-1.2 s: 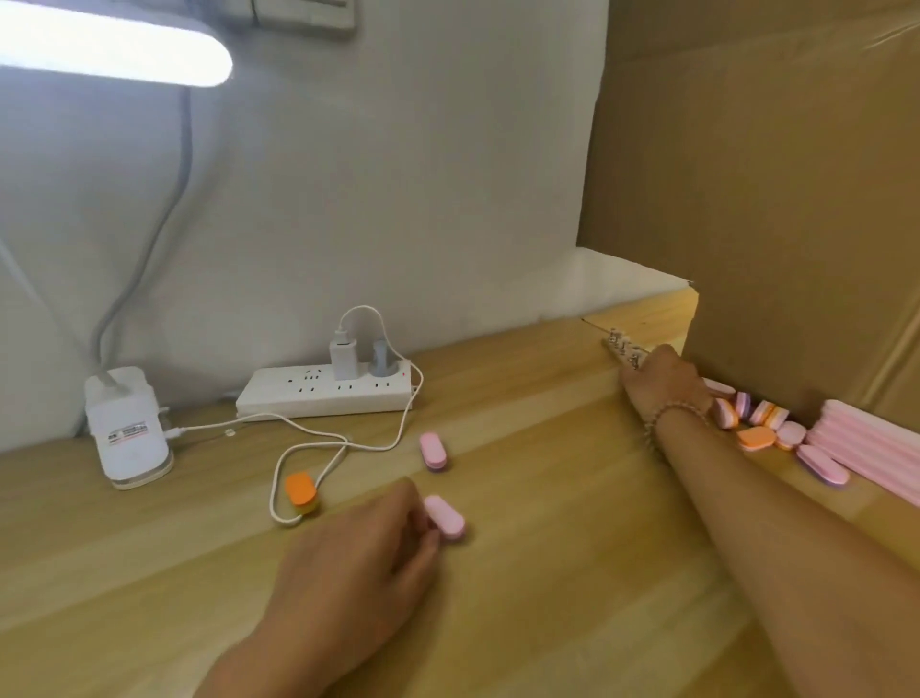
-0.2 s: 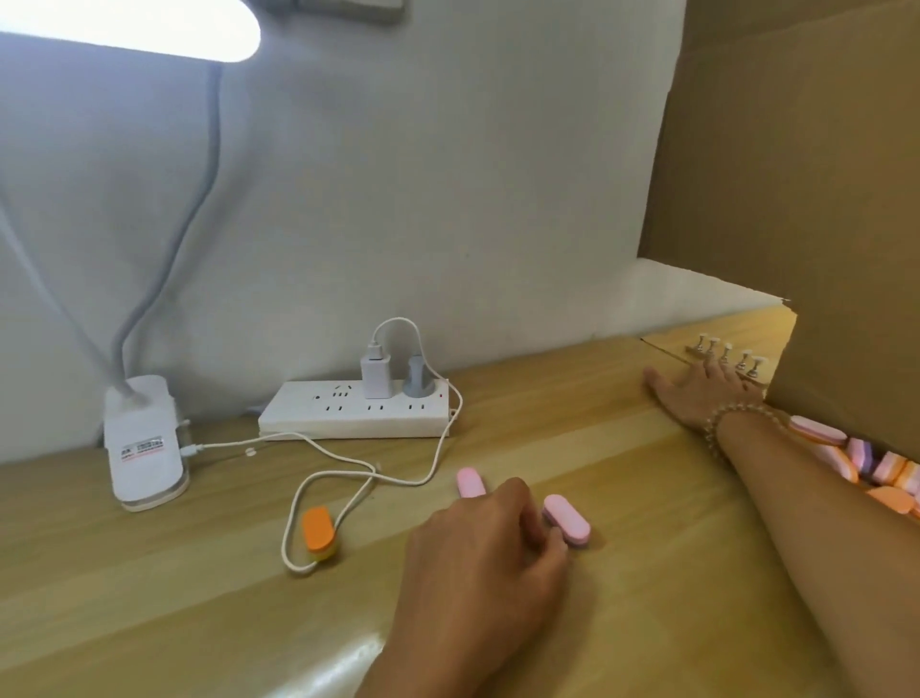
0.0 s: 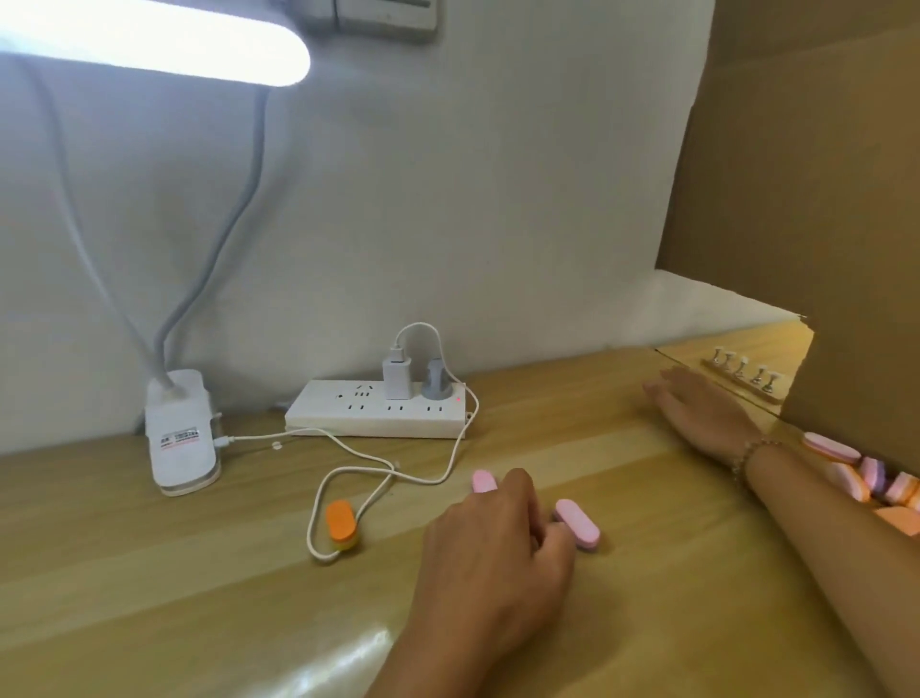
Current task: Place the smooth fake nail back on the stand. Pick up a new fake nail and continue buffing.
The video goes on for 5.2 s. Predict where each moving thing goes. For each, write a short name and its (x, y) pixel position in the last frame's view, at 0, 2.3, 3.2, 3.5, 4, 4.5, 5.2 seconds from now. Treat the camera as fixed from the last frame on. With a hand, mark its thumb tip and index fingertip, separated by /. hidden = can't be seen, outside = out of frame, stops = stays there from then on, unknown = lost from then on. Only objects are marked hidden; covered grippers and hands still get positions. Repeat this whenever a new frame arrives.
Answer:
pink oval nail buffer: (576, 524) (387, 589) (286, 664) (290, 667) outside outside outside
fake nail on a metal peg: hidden hidden (223, 650) (234, 663) outside outside outside
left hand: (555, 519)/(529, 532) outside outside outside outside outside outside
right hand: (644, 383)/(657, 376) (354, 601)/(377, 572) (203, 688)/(223, 662) (227, 689)/(235, 691) outside outside outside

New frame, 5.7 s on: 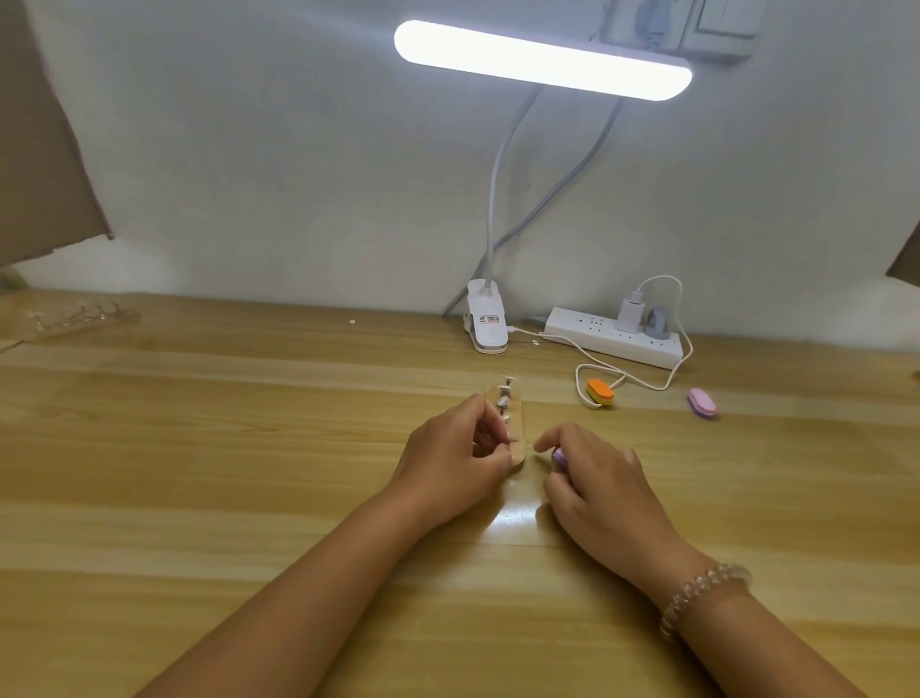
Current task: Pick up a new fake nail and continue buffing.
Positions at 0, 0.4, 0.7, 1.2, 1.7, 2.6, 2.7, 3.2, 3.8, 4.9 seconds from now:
wooden nail stand with metal pegs: (507, 425) (519, 428) (521, 443) (524, 474) (546, 458) (536, 453) (531, 444) (508, 409) stops
pink oval nail buffer: (559, 458) (544, 483) (562, 457) (566, 458) (572, 460) (589, 465) (584, 473) (556, 445) (537, 446) (554, 427)
fake nail on a metal peg: (509, 442) (506, 432) (504, 436) (527, 447) (534, 455) (505, 444) (490, 431) (513, 443) (513, 452) (513, 451)
left hand: (510, 449)/(506, 438) (498, 448)/(501, 438) (502, 441)/(497, 447) (516, 447)/(517, 452) (532, 469)/(535, 463) (513, 454)/(509, 451) (498, 441)/(489, 436) (512, 455)/(512, 456) (506, 459)/(513, 456) (511, 457)/(520, 453)
right hand: (552, 469)/(534, 451) (526, 483)/(509, 470) (519, 463)/(536, 450) (521, 457)/(542, 458) (536, 455)/(539, 453) (543, 454)/(573, 466) (535, 463)/(555, 465) (558, 452)/(546, 435) (523, 460)/(535, 427) (537, 433)/(566, 415)

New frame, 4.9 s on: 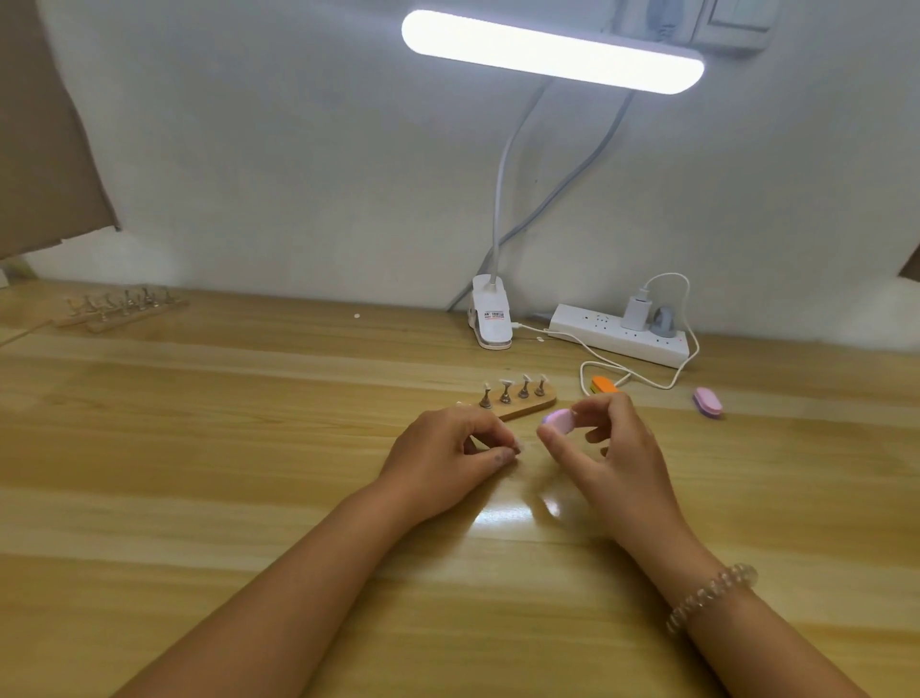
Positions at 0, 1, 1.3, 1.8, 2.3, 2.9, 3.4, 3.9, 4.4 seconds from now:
pink oval nail buffer: (558, 423) (512, 454) (516, 446) (515, 447) (527, 441) (521, 453) (527, 442) stops
right hand: (540, 429)/(569, 412) (500, 477)/(523, 450) (506, 469)/(529, 442) (505, 465)/(520, 443) (514, 464)/(534, 436) (507, 476)/(532, 450) (513, 462)/(534, 441) (516, 457)/(542, 439) (517, 450)/(540, 436)

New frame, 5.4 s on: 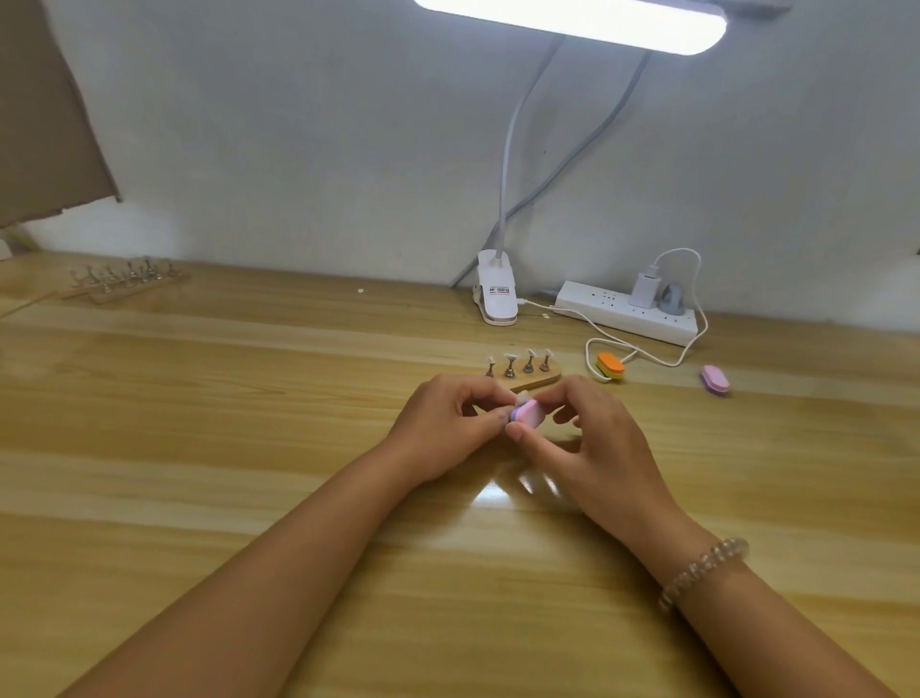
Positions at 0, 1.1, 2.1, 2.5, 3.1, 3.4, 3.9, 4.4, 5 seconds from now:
pink oval nail buffer: (526, 416) (522, 428) (555, 432) (555, 432) (552, 428) (526, 405) (530, 407) (525, 416) (533, 409)
fake nail on a metal peg: (519, 400) (518, 403) (528, 417) (526, 422) (517, 399) (517, 399) stops
left hand: (512, 412)/(526, 411) (510, 414)/(514, 404) (522, 427)/(532, 422) (518, 432)/(531, 428) (504, 405)/(524, 404) (514, 413)/(529, 418) stops
right hand: (509, 430)/(537, 414) (508, 438)/(513, 400) (519, 425)/(531, 419) (519, 431)/(530, 425) (539, 427)/(546, 415) (515, 421)/(526, 391) (519, 420)/(529, 393) (516, 423)/(525, 407) (517, 419)/(530, 406)

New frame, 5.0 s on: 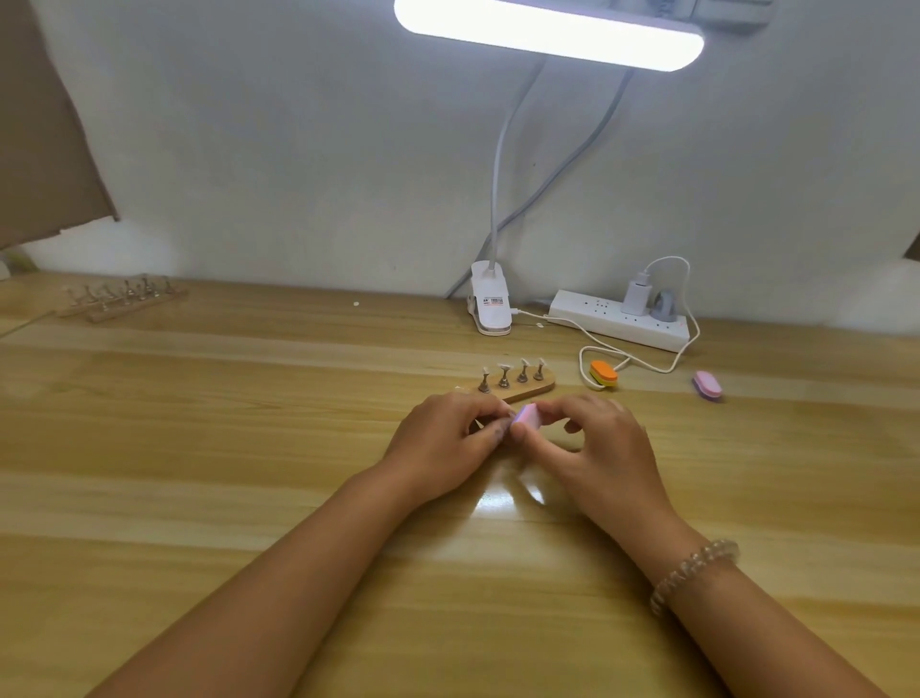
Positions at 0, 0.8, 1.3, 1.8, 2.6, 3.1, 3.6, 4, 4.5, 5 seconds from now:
pink oval nail buffer: (526, 419) (548, 408) (524, 419) (541, 407) (546, 414) (552, 437) stops
left hand: (501, 423)/(518, 423) (509, 421)/(520, 426) (505, 426)/(518, 418) (513, 423)/(518, 419) (513, 431)/(511, 433) (513, 440)/(518, 434) stops
right hand: (510, 429)/(523, 416) (537, 417)/(548, 392) (515, 433)/(522, 408) (532, 418)/(544, 394) (534, 420)/(543, 401) (513, 439)/(518, 424) (518, 437)/(528, 428) (508, 441)/(524, 432) (512, 438)/(522, 421) (541, 433)/(556, 403)

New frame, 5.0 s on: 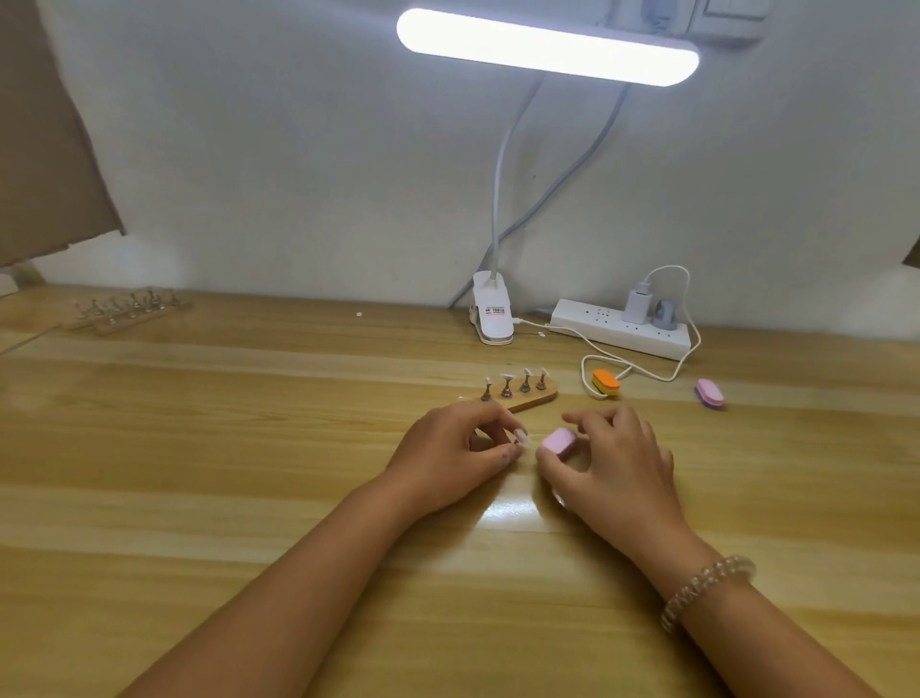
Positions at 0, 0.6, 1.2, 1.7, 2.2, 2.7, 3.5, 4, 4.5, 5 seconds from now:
pink oval nail buffer: (558, 443) (530, 434) (531, 431) (553, 418) (521, 432) (524, 429) (531, 425) (546, 413) (573, 435) (569, 446)
left hand: (519, 450)/(526, 440) (511, 441)/(522, 438) (512, 441)/(525, 435) (513, 433)/(522, 433) (505, 436)/(519, 437) (508, 435)/(519, 437) (512, 437)/(518, 442) (514, 436)/(522, 441) (512, 434)/(520, 435) (513, 444)/(528, 445)
right hand: (545, 443)/(559, 413) (523, 456)/(531, 428) (523, 453)/(535, 420) (544, 433)/(555, 403) (516, 454)/(517, 419) (518, 451)/(523, 419) (522, 446)/(530, 414) (536, 433)/(546, 400) (566, 442)/(574, 424) (521, 454)/(524, 441)

